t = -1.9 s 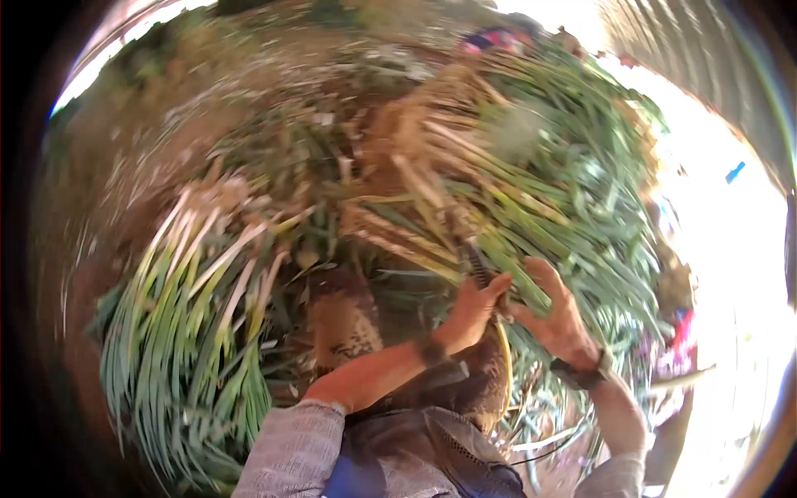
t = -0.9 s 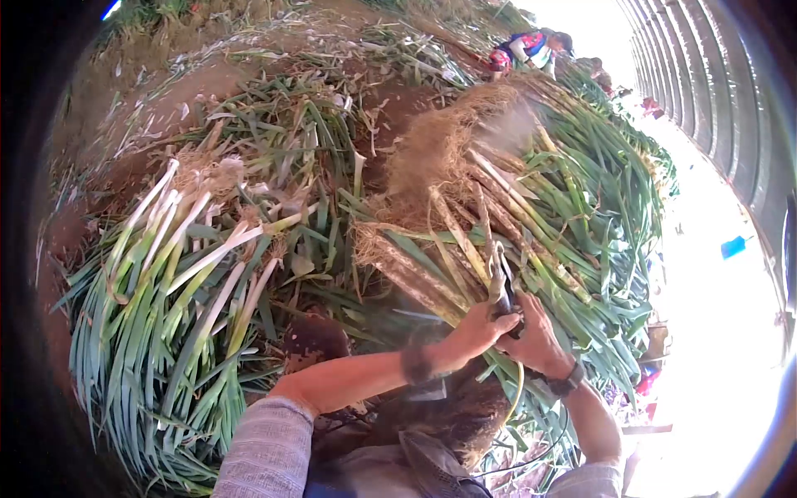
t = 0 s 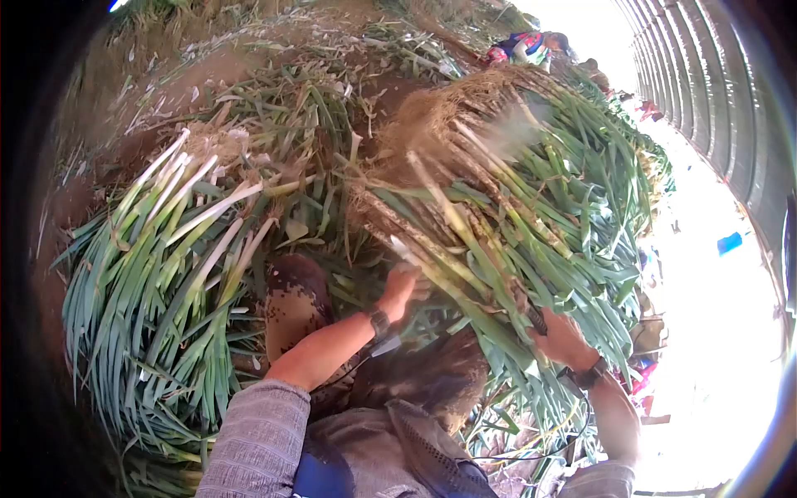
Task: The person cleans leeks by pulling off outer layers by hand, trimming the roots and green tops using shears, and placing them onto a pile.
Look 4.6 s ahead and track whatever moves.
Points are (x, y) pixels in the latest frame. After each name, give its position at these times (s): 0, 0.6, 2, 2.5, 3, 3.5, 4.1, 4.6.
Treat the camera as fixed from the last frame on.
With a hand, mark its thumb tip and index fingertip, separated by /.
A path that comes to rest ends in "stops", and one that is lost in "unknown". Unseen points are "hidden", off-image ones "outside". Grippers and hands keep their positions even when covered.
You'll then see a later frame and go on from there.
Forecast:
air gun with black grip and long nozzle: (517, 299) (514, 295) (501, 275) (503, 298) (507, 284) (495, 348) (482, 360) (469, 345)
yellow air hose: (529, 446) (551, 423) (553, 401) (545, 423) (552, 403) hidden hidden hidden
thick leek with green leaves: (467, 237) (452, 231) (482, 307) (469, 309) (452, 309) (427, 256) (423, 275) (426, 271)
left hand: (420, 263)/(421, 267) (441, 215)/(441, 216) (482, 282)/(487, 284) (480, 272)/(484, 279) (474, 280)/(473, 283) (431, 198)/(432, 208) (434, 205)/(425, 217) (435, 204)/(426, 217)
right hand: (528, 331)/(540, 321) (530, 323)/(541, 311) (520, 290)/(532, 280) (524, 317)/(533, 304) (522, 305)/(532, 294) (517, 366)/(527, 354) (507, 384)/(512, 369) (493, 366)/(500, 353)

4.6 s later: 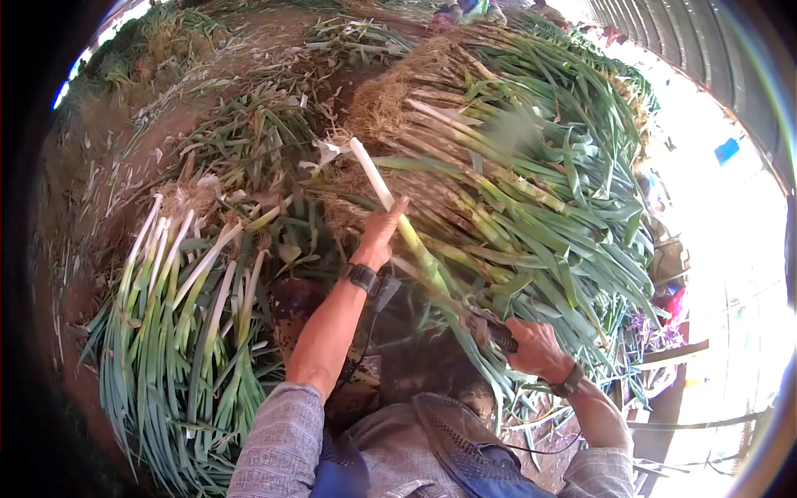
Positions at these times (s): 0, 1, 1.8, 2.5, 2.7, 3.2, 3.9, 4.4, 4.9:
air gun with black grip and long nozzle: (478, 326) (488, 311) (483, 278) (485, 300) (503, 298) (481, 245) (495, 266) (494, 310) (490, 322)
thick leek with green leaves: (423, 258) (426, 251) (440, 259) (430, 261) (437, 261) (446, 264) (397, 238) (320, 182) (82, 117)
left hand: (405, 194)/(402, 208) (406, 197)/(409, 211) (421, 212)/(426, 220) (410, 205)/(408, 210) (422, 201)/(419, 200) (443, 223)/(445, 217) (362, 168)/(362, 172) (227, 54)/(249, 58) (73, 138)/(67, 138)
right hand: (508, 342)/(511, 327) (510, 333)/(516, 319) (502, 304)/(510, 291) (508, 322)/(513, 308) (515, 326)/(523, 310) (508, 266)/(518, 250) (521, 286)/(519, 275) (519, 331)/(522, 317) (527, 338)/(527, 325)

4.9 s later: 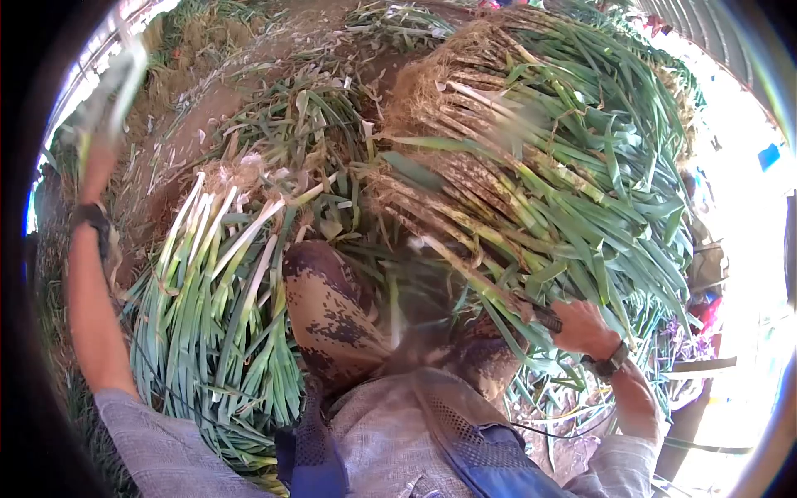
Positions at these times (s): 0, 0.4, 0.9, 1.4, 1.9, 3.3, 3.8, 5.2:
air gun with black grip and long nozzle: (521, 309) (516, 316) (495, 298) (470, 258) (504, 299) (515, 276) (515, 269) (484, 306)
leek with green leaves: (473, 276) (473, 276) (460, 272) (466, 269) (473, 266) (480, 283) (489, 305) (460, 257)
left hand: (110, 125)/(104, 125) (399, 240)/(406, 245) (426, 240)/(439, 247) (442, 254)/(455, 254) (452, 243)/(461, 249) (450, 219)/(457, 219) (472, 250)/(478, 237) (416, 170)/(422, 167)
right hand: (555, 329)/(557, 315) (549, 337)/(551, 325) (524, 314)/(529, 303) (495, 274)/(500, 263) (519, 318)/(526, 304) (535, 299)/(541, 287) (532, 292)/(539, 280) (487, 330)/(496, 321)

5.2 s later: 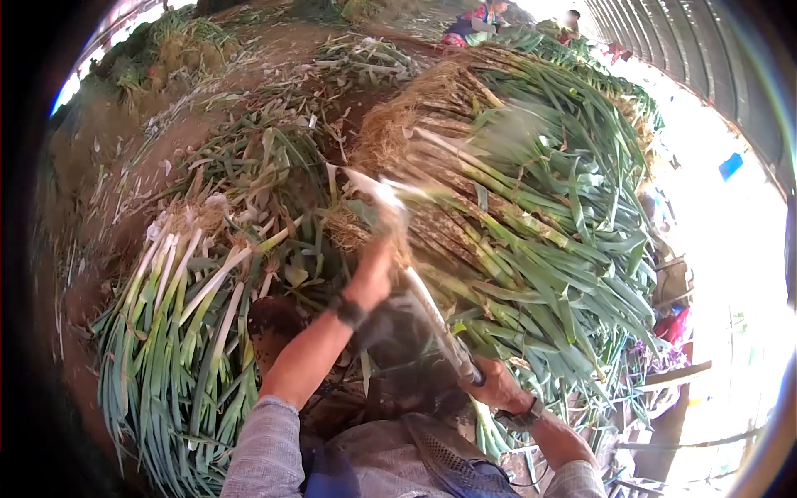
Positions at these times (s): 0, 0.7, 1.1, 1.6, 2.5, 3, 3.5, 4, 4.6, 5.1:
air gun with black grip and long nozzle: (456, 355) (473, 331) (519, 349) (501, 317) (402, 250) (442, 256) (516, 355) (510, 360) (508, 402) (506, 390)
yellow air hose: hidden hidden hidden hidden hidden hidden (530, 435) (526, 451) hidden hidden
leek with green leaves: (430, 309) (430, 339) (308, 242) (100, 107) hidden hidden hidden hidden hidden hidden
leek with green leaves: hidden hidden (443, 283) (443, 283) (421, 276) (427, 272) (408, 297) (412, 313) (420, 321) (418, 318)
left hand: (384, 224)/(390, 220) (414, 297)/(432, 303) (255, 162)/(275, 158) (92, 153)/(83, 152) (400, 253)/(403, 252) (407, 244)/(407, 246) (377, 231)/(388, 233) (374, 229)/(387, 233) (386, 242)/(385, 246) (385, 241)/(384, 245)
right hand: (461, 378)/(469, 368) (482, 347)/(497, 338) (529, 370)/(542, 364) (522, 332)/(535, 327) (424, 258)/(439, 250) (459, 268)/(476, 255) (534, 369)/(543, 355) (528, 375)/(539, 364) (526, 413)/(537, 406) (525, 405)/(535, 396)

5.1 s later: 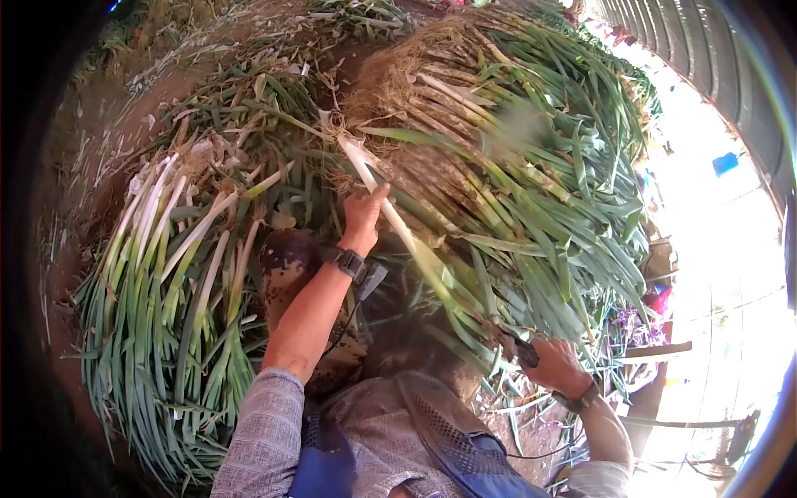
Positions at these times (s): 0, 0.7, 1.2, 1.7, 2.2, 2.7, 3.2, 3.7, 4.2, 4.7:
air gun with black grip and long nozzle: (504, 342) (497, 322) (492, 316) (517, 193) (474, 277) (464, 269) (504, 281) (520, 308) (520, 300) (519, 308)
leek with green leaves: (423, 259) (416, 259) (435, 265) (446, 277) (349, 191) (75, 155) hidden hidden hidden hidden
left hand: (386, 181)/(384, 185) (387, 185)/(386, 196) (399, 187)/(398, 194) (418, 213)/(428, 225) (278, 96)/(297, 100) unknown
right hand: (525, 359)/(534, 351) (511, 334)/(526, 330) (507, 332)/(519, 329) (519, 223)/(528, 233) (489, 296)/(498, 283) (472, 293)/(481, 278) (512, 308)/(525, 303) (530, 326)/(541, 321) (531, 321)/(541, 316) (531, 329)/(543, 324)

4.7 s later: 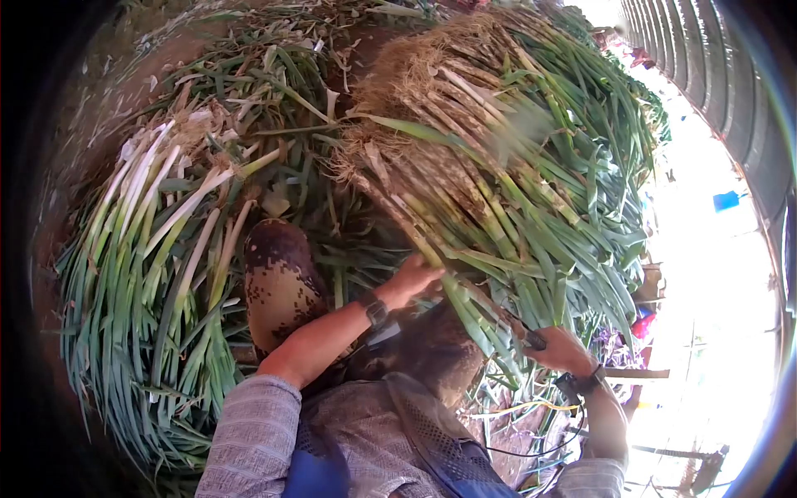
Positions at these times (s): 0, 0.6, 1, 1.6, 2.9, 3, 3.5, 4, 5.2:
air gun with black grip and long nozzle: (514, 326) (505, 334) (507, 324) (490, 289) (483, 265) (483, 282) (479, 285) (489, 272) (491, 290)
slender leek with green leaves: (438, 268) (429, 268) (431, 273) (445, 255) (465, 313) (465, 317) (462, 319) (453, 309) (406, 274)
left hand: (444, 268)/(445, 264) (427, 254)/(430, 258) (432, 268)/(433, 278) (427, 242)/(417, 228) (456, 271)/(455, 271) (456, 274)/(456, 273) (454, 272)/(459, 272) (445, 271)/(452, 274) (396, 190)/(399, 204)
right hand: (524, 349)/(535, 345) (517, 353)/(527, 345) (516, 346)/(525, 340) (501, 310)/(511, 308) (492, 280)/(502, 274) (495, 297)/(506, 294) (493, 299)/(507, 297) (497, 292)/(511, 291) (505, 309)/(515, 303)

